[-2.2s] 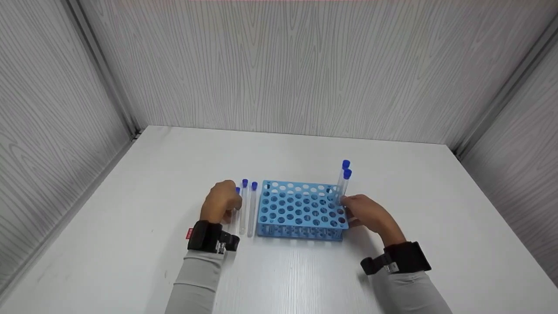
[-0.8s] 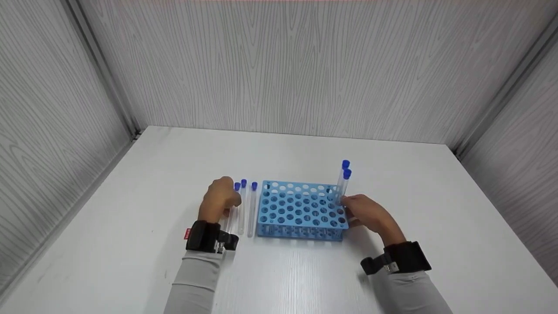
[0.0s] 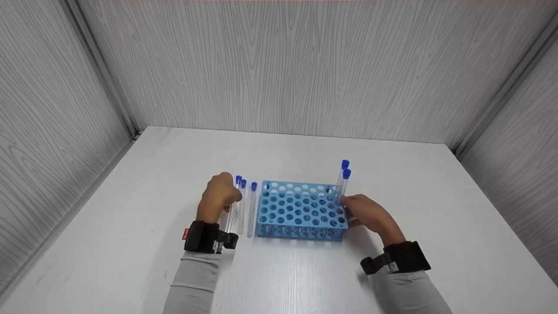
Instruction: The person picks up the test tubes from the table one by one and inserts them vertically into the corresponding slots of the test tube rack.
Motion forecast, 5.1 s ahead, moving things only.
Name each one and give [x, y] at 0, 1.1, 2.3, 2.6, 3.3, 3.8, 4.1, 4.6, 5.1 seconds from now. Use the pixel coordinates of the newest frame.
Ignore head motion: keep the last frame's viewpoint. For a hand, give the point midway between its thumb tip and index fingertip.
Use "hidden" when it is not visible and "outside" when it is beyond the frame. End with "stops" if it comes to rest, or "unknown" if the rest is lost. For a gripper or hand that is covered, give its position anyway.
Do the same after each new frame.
clear test tube with blue cap: [232, 207] [249, 181] [261, 165] [262, 167] [265, 176] stops
left hand: [233, 188] [246, 164] [256, 151] [257, 155] [261, 164] [262, 167] [262, 170] stops

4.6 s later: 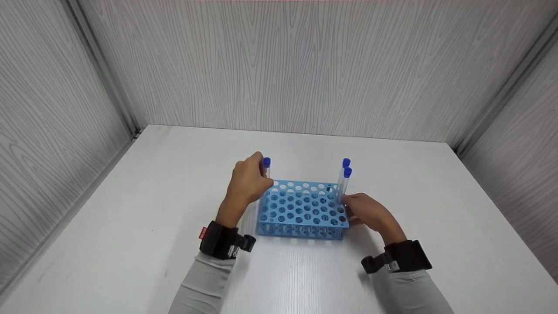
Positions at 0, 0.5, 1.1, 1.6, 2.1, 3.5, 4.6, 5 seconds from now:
left hand: [264, 170] [263, 170] [262, 172] [262, 173] [261, 175] [250, 173] [242, 180] [241, 184]

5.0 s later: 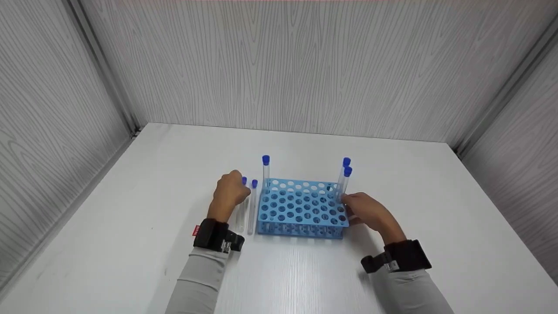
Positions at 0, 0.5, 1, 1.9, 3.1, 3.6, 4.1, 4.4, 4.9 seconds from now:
clear test tube with blue cap: [242, 208] [242, 208] [242, 207] [241, 206] [241, 206] [239, 205] [238, 199] [239, 195] [241, 190]

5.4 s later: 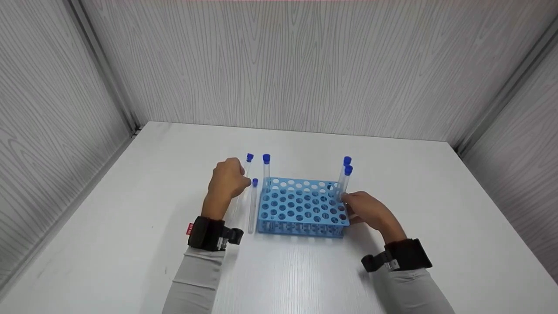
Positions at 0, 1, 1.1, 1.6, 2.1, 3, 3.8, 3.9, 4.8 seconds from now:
clear test tube with blue cap: [243, 185] [249, 180] [250, 178] [254, 170] [261, 169] [273, 170] [274, 175] [275, 176] [278, 179]
left hand: [242, 174] [246, 167] [247, 166] [250, 159] [257, 158] [268, 160] [271, 163] [272, 164] [274, 169]

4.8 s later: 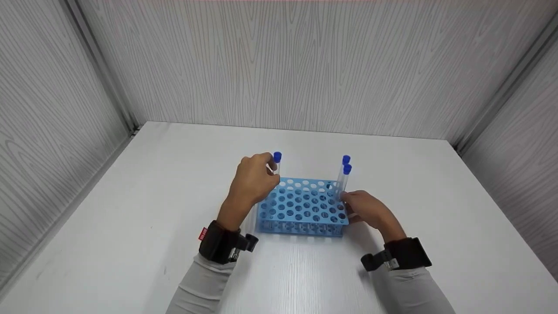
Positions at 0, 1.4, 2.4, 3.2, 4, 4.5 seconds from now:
left hand: [273, 169] [272, 175] [271, 177] [271, 181] stops

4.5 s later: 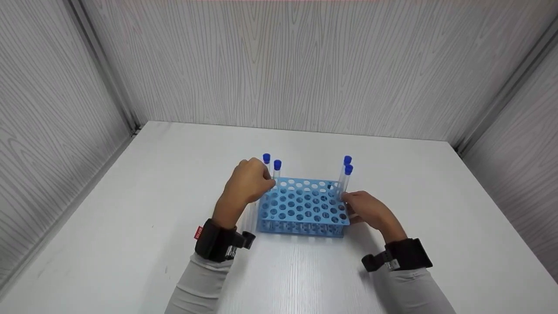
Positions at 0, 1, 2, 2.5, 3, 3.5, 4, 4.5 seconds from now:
left hand: [269, 179] [261, 178] [254, 176] [251, 180] [251, 182] [251, 184] stops

